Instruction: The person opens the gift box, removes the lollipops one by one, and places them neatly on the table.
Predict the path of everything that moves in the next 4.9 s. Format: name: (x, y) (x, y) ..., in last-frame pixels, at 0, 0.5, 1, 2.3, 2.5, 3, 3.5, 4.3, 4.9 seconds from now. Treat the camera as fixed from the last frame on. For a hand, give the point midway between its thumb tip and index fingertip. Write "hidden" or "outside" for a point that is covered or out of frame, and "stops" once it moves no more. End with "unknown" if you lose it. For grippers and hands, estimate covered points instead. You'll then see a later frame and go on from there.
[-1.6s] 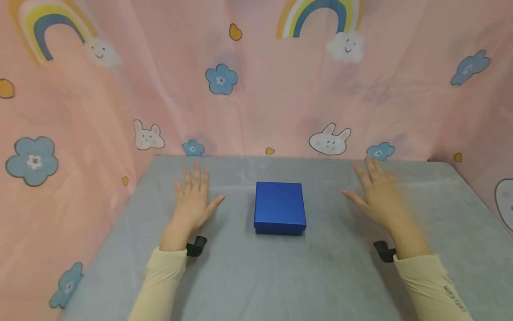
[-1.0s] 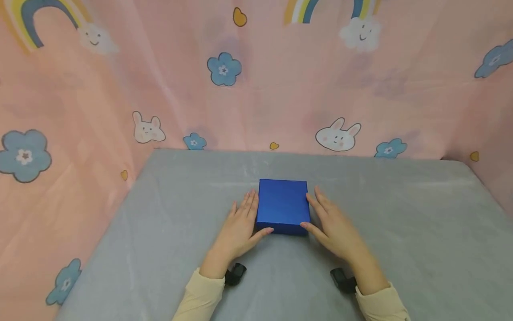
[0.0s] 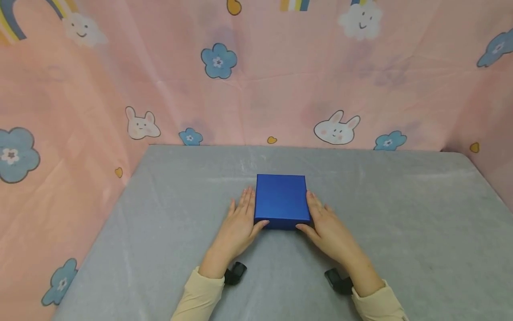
blue gift box lid: (282, 198) (283, 196) (283, 193) (285, 198) (286, 201) (291, 210) (280, 229) (292, 216) (238, 197)
right hand: (309, 209) (310, 206) (311, 204) (313, 208) (316, 208) (321, 207) (315, 213) (325, 203) (272, 193)

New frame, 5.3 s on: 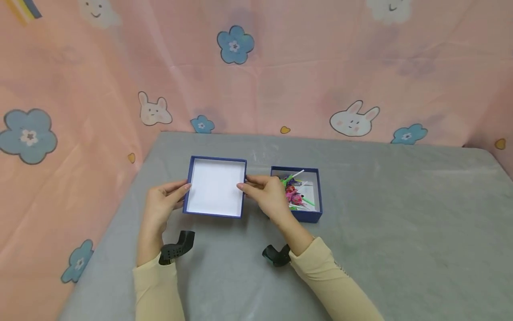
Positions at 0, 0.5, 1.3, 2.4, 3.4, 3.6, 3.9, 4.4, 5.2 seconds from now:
blue gift box lid: (215, 187) (207, 195) (227, 193) (231, 196) stops
green lollipop: (283, 184) (283, 184) (283, 184) (283, 184) (282, 184) (282, 184) (281, 185) (282, 183) (337, 172)
left hand: (197, 184) (193, 191) (211, 191) (224, 177) (286, 180) stops
right hand: (248, 182) (241, 196) (253, 197) (272, 197) (310, 172) (309, 178) (305, 187) (304, 190) (351, 186)

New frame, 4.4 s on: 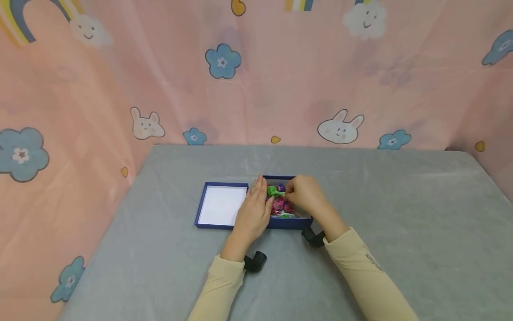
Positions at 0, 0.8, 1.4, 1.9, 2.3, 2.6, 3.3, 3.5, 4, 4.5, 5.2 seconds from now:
green lollipop: (273, 191) (326, 178) (329, 183) (328, 185) (328, 185) (324, 185) (329, 184) stops
right hand: (293, 197) (339, 191) (342, 195) (340, 199) (339, 200) (339, 202) (337, 202) (337, 202) (341, 200) (331, 193) (302, 183)

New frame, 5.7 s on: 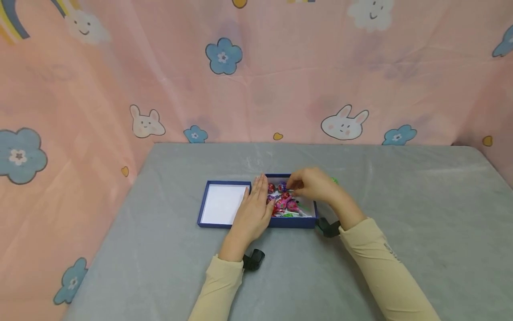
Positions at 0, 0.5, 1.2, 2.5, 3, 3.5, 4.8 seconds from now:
pink lollipop: (281, 204) (281, 204) (281, 196) (331, 170) (348, 169) (353, 178) (347, 185)
right hand: (297, 191) (299, 195) (302, 192) (346, 180) (360, 181) (367, 188) (360, 197)

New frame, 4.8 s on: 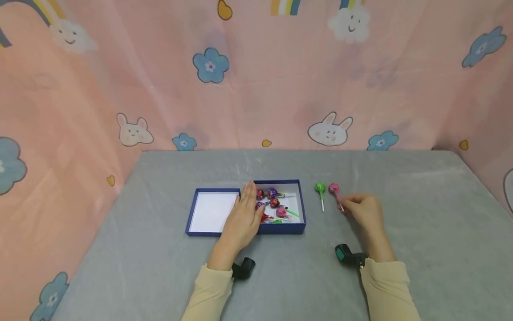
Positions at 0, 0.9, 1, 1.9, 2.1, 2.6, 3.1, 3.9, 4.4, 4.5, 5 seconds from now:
right hand: (346, 200) (343, 203) (344, 204) (344, 206) (342, 207) (344, 205) (344, 203) (313, 192) (284, 199) (281, 202) (272, 210)

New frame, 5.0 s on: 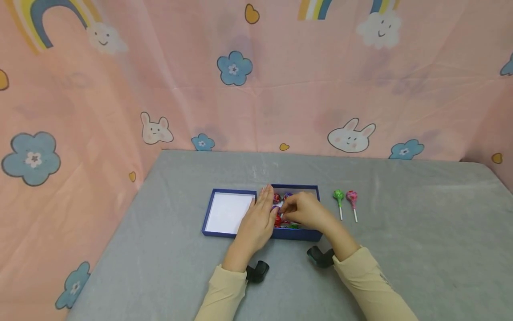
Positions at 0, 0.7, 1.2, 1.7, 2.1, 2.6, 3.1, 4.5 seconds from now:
red lollipop: (277, 222) (278, 221) (282, 214) (292, 206) (304, 200) (326, 191) (354, 184) (367, 198)
right hand: (290, 215) (293, 217) (298, 214) (308, 209) (318, 206) (339, 196) (365, 191) (378, 205)

